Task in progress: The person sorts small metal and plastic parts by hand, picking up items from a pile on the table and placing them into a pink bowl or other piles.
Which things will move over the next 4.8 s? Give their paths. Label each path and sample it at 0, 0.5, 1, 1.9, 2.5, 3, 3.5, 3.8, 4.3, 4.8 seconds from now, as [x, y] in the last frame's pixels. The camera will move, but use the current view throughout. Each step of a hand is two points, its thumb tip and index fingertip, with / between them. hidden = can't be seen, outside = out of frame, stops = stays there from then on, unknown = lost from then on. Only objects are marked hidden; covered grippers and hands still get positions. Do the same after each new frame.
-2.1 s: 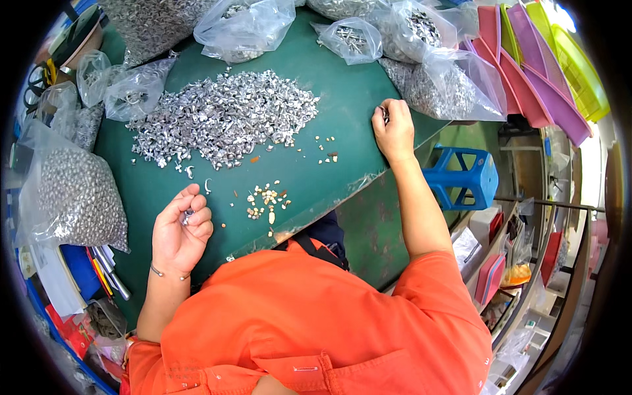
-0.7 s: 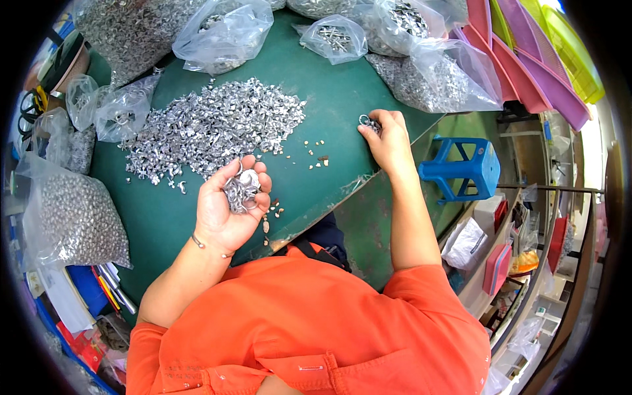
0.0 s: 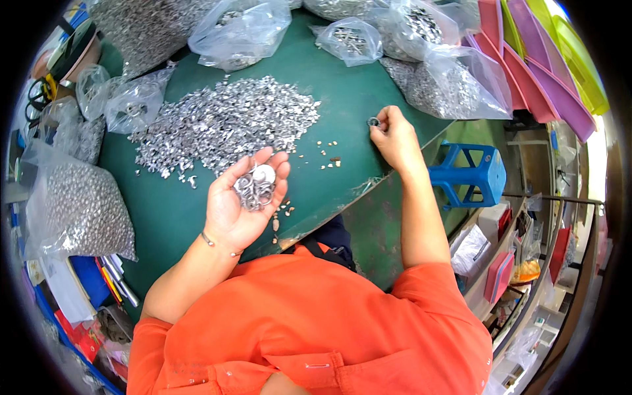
handful of metal rings and discs: [255, 188] [263, 185] [265, 184] [268, 184] [254, 192] [252, 194] [236, 203] [251, 207] [242, 205] [249, 231]
silver metal ring: [373, 122] [356, 126] [316, 115] [316, 115] [338, 109] [285, 161] [296, 174] [260, 191] hidden hidden
small round metal piece: [382, 126] [381, 124] [386, 128] [311, 167] hidden hidden hidden hidden hidden hidden
left hand: [245, 158]/[268, 150] [243, 152]/[278, 140] [242, 152]/[280, 141] [250, 155]/[282, 145] [245, 162]/[261, 162] [245, 162]/[257, 166] [230, 170]/[240, 177] [244, 175]/[259, 181] [237, 171]/[247, 179] [247, 199]/[264, 212]
right hand: [377, 128]/[383, 122] [375, 126]/[382, 120] [382, 128]/[385, 124] [315, 170]/[313, 162] [332, 114]/[335, 109] [334, 134]/[336, 129] [300, 173]/[299, 166] [279, 189]/[281, 181] [348, 156]/[348, 152] [282, 193]/[277, 188]

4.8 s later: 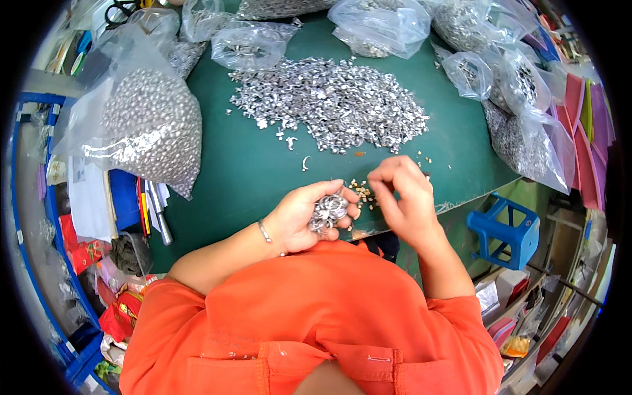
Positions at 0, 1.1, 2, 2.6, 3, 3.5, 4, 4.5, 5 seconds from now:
handful of metal rings and discs: [328, 211] [248, 188] [254, 189] [254, 183] [264, 174] [291, 162] [298, 156] [292, 161] [292, 161]
round pink bowl: hidden hidden hidden [545, 90] [545, 90] [534, 89] [553, 121] [480, 167] [460, 165]
small clear plastic bag of metal parts: hidden hidden hidden hidden [548, 90] [538, 92] [558, 135] [473, 170] [433, 168]
left hand: [336, 180]/[350, 198] [250, 152]/[254, 168] [254, 154]/[261, 167] [258, 148]/[263, 161] [267, 137]/[274, 150] [296, 125]/[306, 138] [303, 118]/[312, 132] [299, 123]/[304, 137] [300, 123]/[306, 138]
right hand: [374, 186]/[374, 181] [403, 173]/[409, 160] [385, 163]/[384, 153] [414, 169]/[408, 156] [562, 108]/[567, 108] [535, 106]/[530, 104] [568, 152]/[558, 143] [481, 215]/[511, 155] [442, 191]/[457, 134]

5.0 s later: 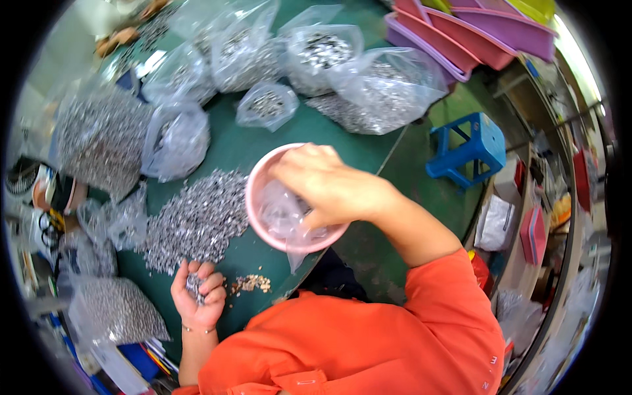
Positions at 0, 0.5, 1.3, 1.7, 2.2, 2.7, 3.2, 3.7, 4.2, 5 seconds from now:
handful of metal rings and discs: [195, 287] [198, 276] [196, 273] [194, 274] [206, 245] [302, 208] hidden hidden hidden hidden
round pink bowl: [294, 199] [294, 199] [294, 199] [294, 199] [294, 199] [294, 199] [294, 199] [352, 86] hidden hidden
small clear plastic bag of metal parts: [289, 214] [265, 212] [257, 207] [275, 203] [332, 111] [340, 126] [297, 210] [388, 96] hidden hidden
left hand: [182, 260]/[188, 270] [185, 247]/[191, 258] [182, 242]/[189, 253] [181, 243]/[187, 255] [195, 201]/[204, 217] [257, 170]/[267, 157] [219, 200]/[222, 186] [204, 216]/[204, 207] [158, 284]/[156, 277] [218, 294]/[214, 281]
right hand: [308, 227]/[278, 175] [287, 217]/[270, 199] [292, 218]/[263, 194] [290, 221]/[268, 205] [336, 120]/[321, 119] [328, 139]/[324, 125] [334, 195]/[315, 138] [398, 91]/[379, 85] [379, 26]/[374, 30] [277, 269]/[255, 264]

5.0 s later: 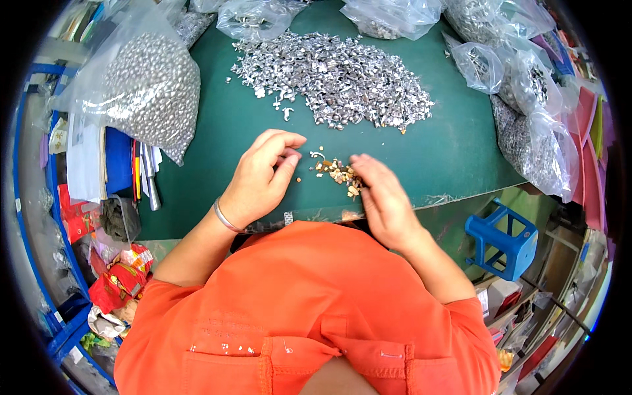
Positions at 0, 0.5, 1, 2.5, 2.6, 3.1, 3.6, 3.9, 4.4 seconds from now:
bunch of small beige bits: [341, 175] [332, 168] [342, 175] [342, 175] [342, 175] [342, 175] [323, 213] [313, 231] [311, 229]
left hand: [294, 158]/[302, 143] [312, 158]/[312, 145] [302, 132]/[299, 125] [149, 249]/[150, 242] [130, 239]/[132, 231] [203, 232]/[211, 228] [312, 204]/[334, 208] [315, 203]/[342, 210] [312, 199]/[338, 204]
right hand: [374, 185]/[363, 163] [345, 158]/[345, 154] [378, 157]/[376, 149] [371, 160]/[369, 159] [374, 159]/[370, 158] [394, 143]/[391, 121] [310, 237]/[297, 234] [348, 157]/[337, 142] [326, 178]/[310, 164]

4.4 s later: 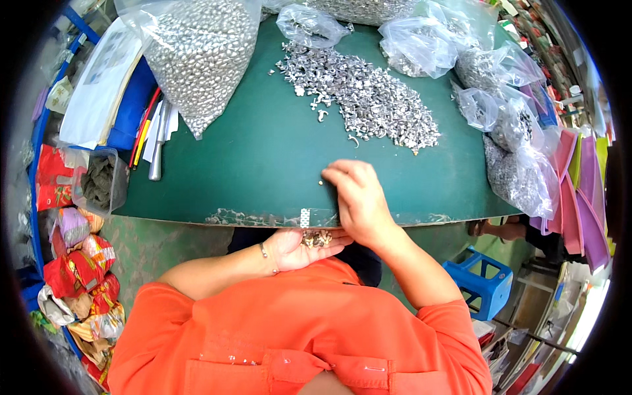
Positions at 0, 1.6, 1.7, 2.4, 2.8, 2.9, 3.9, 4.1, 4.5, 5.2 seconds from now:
bunch of small beige bits: [316, 239] hidden hidden hidden [95, 182] [95, 189] hidden hidden hidden hidden
olive-gray cloth: [99, 182] [96, 181] [100, 177] [32, 173] [34, 171] [35, 172] [96, 179] stops
pile of small silver metal parts: [360, 95] [360, 95] [360, 95] hidden hidden hidden [356, 91] [367, 97] [361, 111] [365, 103]
left hand: [319, 210]/[344, 220] [103, 204]/[111, 203] [106, 204]/[113, 204] [86, 191]/[91, 193] [91, 175]/[90, 171] [85, 174]/[86, 170] [268, 115]/[279, 97] [354, 103]/[364, 86] [323, 156]/[340, 134] [337, 139]/[345, 126]
right hand: [346, 185]/[335, 167] [114, 192]/[107, 186] [115, 194]/[110, 187] unknown

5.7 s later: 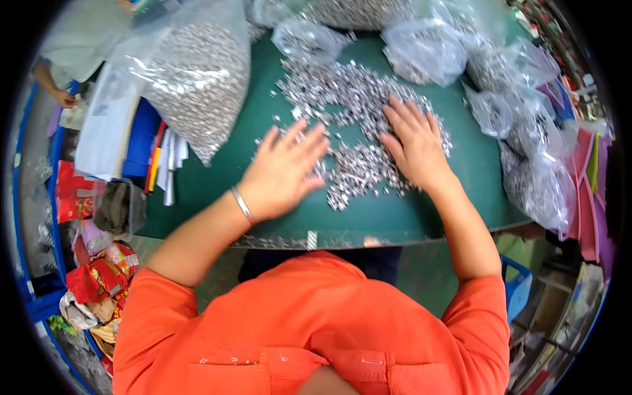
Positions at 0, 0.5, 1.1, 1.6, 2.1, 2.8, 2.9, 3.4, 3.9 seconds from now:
left hand: [314, 182]/[325, 143] [323, 175]/[323, 171] [315, 163]/[320, 153] [317, 170]/[324, 153] [334, 174]/[335, 164] [342, 155]/[342, 149] [346, 162]/[344, 155] [350, 166]/[349, 158] [344, 173]/[339, 163]
right hand: [389, 136]/[391, 110] [385, 185]/[391, 177] [495, 117]/[493, 107] [453, 118]/[451, 113] [377, 172]/[379, 163] [367, 160]/[361, 151] [376, 156]/[372, 149] [417, 165]/[413, 163] [402, 149]/[404, 137]

